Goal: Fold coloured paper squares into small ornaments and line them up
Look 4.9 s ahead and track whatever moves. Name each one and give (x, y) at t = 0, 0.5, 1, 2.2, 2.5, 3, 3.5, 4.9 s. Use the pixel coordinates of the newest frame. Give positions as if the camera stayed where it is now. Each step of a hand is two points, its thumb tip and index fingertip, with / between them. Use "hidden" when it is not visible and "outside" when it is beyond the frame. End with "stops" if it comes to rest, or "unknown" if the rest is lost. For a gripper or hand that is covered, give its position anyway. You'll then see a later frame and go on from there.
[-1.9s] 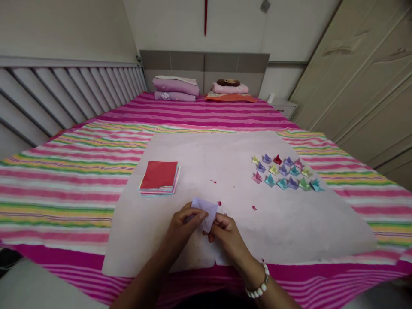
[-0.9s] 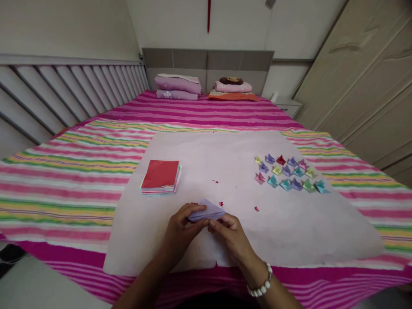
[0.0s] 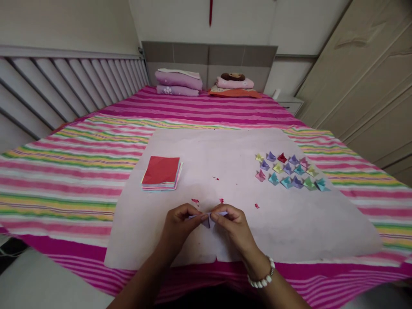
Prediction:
lavender folded paper: (208, 218) (208, 215) (206, 214) (214, 207) (210, 205) (207, 211) (207, 207) (204, 208)
left hand: (207, 215)/(201, 220) (209, 220)/(206, 204) (201, 210)/(206, 207) (212, 224)/(208, 218) (211, 212)/(207, 206) (202, 211)/(205, 205) (201, 211)/(201, 198) (201, 208)/(201, 199)
right hand: (212, 214)/(213, 216) (218, 207)/(211, 206) (217, 211)/(213, 215) (216, 206)/(213, 206) (213, 211)/(208, 207) (214, 210)/(210, 211) (214, 212)/(208, 207) (210, 211)/(203, 210)

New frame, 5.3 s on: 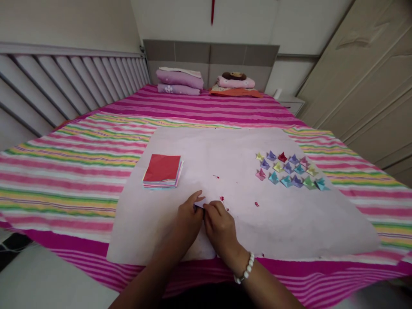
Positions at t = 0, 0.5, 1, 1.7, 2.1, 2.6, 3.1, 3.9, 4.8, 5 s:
left hand: (200, 209)/(202, 191) (205, 205)/(209, 198) (206, 204)/(209, 199) (205, 202)/(208, 198) (204, 203)/(206, 198) (204, 203)/(208, 197) (210, 207)/(211, 198) (207, 211)/(208, 192) (208, 227)/(203, 214) (202, 223)/(208, 213)
right hand: (209, 210)/(200, 207) (213, 206)/(209, 205) (212, 207)/(207, 203) (211, 208)/(205, 202) (211, 209)/(206, 200) (208, 209)/(208, 195) (209, 209)/(213, 193) (213, 209)/(209, 197) (215, 223)/(205, 217) (217, 220)/(212, 219)

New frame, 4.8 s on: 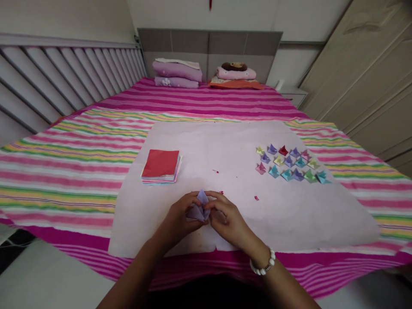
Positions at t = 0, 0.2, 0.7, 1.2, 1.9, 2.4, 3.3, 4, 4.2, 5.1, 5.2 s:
lavender folded paper: (200, 207) (205, 205) (203, 208) (203, 209) (203, 196) (208, 199) (207, 200) (205, 202) (204, 202) (209, 204) (207, 204)
left hand: (207, 221)/(202, 208) (201, 218)/(207, 208) (205, 227)/(204, 218) (206, 223)/(209, 221) (204, 210)/(207, 202) (199, 205)/(208, 199) (204, 212)/(207, 206) (201, 211)/(205, 199) (201, 211)/(205, 200) (206, 214)/(200, 202) (205, 212)/(200, 202)
right hand: (214, 217)/(204, 212) (216, 214)/(211, 214) (214, 217)/(211, 218) (208, 215)/(206, 218) (208, 208)/(207, 202) (212, 210)/(209, 205) (214, 210)/(211, 195) (208, 217)/(205, 205) (214, 211)/(207, 202) (211, 213)/(208, 194) (207, 216)/(205, 199)

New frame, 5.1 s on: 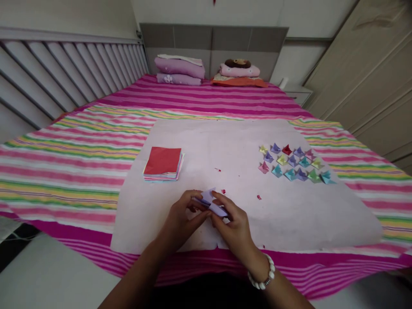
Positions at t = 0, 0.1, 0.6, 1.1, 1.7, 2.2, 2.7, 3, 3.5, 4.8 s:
lavender folded paper: (211, 203) (210, 203) (206, 199) (208, 204) (209, 208) (210, 212) (206, 205) (204, 205) (203, 204) (195, 203)
left hand: (208, 213)/(202, 200) (207, 210)/(202, 200) (202, 204)/(197, 184) (209, 207)/(201, 190) (204, 210)/(209, 192) (205, 213)/(207, 190) (213, 211)/(206, 191) (204, 210)/(204, 192) (201, 204)/(207, 197) (202, 203)/(203, 196)
right hand: (213, 211)/(211, 193) (209, 214)/(207, 197) (214, 210)/(209, 196) (212, 209)/(213, 189) (213, 202)/(208, 195) (210, 208)/(207, 209) (209, 211)/(213, 215) (211, 208)/(211, 208) (212, 205)/(205, 206) (213, 210)/(207, 195)

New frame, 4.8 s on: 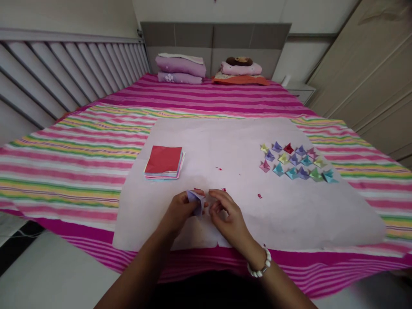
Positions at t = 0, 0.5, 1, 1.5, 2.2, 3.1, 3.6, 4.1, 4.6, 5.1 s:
lavender folded paper: (196, 202) (199, 204) (202, 202) (206, 206) (206, 202) (205, 205) (210, 200) (211, 199) (209, 200) (208, 201)
left hand: (203, 202)/(204, 194) (208, 207)/(207, 204) (207, 205)/(205, 209) (206, 206)/(215, 208) (206, 200)/(207, 206) (202, 193)/(205, 204) (206, 202)/(200, 197) (205, 204)/(200, 202) (210, 205)/(211, 207) (209, 206)/(213, 202)
right hand: (214, 209)/(208, 193) (203, 214)/(201, 198) (209, 209)/(216, 184) (210, 209)/(202, 203) (203, 210)/(206, 218) (200, 213)/(207, 225) (207, 208)/(211, 222) (207, 208)/(211, 221) (206, 208)/(211, 222) (212, 207)/(213, 199)

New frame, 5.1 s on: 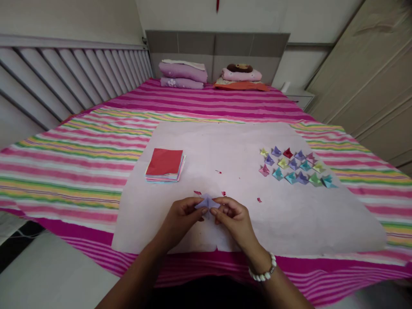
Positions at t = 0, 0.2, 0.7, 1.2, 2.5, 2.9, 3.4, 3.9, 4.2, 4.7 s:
left hand: (209, 209)/(213, 205) (208, 211)/(212, 203) (206, 207)/(209, 207) (207, 207)/(206, 194) (210, 203)/(214, 209) (212, 199)/(214, 202) (210, 205)/(213, 202) (210, 208)/(209, 211) (211, 210)/(207, 198) (204, 199)/(205, 208)
right hand: (211, 210)/(213, 202) (211, 210)/(214, 207) (216, 210)/(214, 208) (208, 210)/(215, 212) (219, 205)/(220, 206) (217, 198)/(219, 201) (213, 203)/(214, 200) (216, 205)/(213, 204) (209, 206)/(212, 208) (211, 205)/(211, 206)

